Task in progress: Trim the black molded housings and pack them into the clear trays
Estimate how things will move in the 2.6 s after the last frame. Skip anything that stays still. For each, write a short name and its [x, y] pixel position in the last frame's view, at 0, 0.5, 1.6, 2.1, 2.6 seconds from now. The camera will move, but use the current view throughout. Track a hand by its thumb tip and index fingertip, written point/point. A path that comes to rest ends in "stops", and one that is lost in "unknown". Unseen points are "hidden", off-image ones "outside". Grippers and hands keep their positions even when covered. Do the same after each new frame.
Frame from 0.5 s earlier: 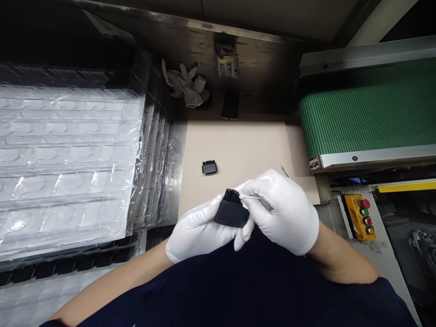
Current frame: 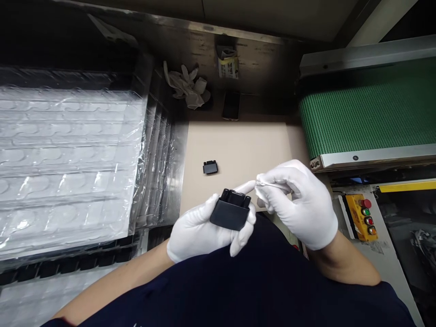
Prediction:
black molded housing: [230, 211] [233, 216] [233, 212] [233, 211] [221, 199]
small white wiping cloth: [264, 192] [240, 205] [268, 193] [248, 203] [264, 184]
left hand: [218, 191]/[254, 199] [229, 193]/[253, 217] [222, 189]/[258, 202] [225, 191]/[256, 224] [230, 214]/[204, 160]
right hand: [262, 185]/[259, 184] [242, 198]/[240, 211] [267, 187]/[265, 184] [251, 203]/[251, 222] [261, 164]/[259, 168]

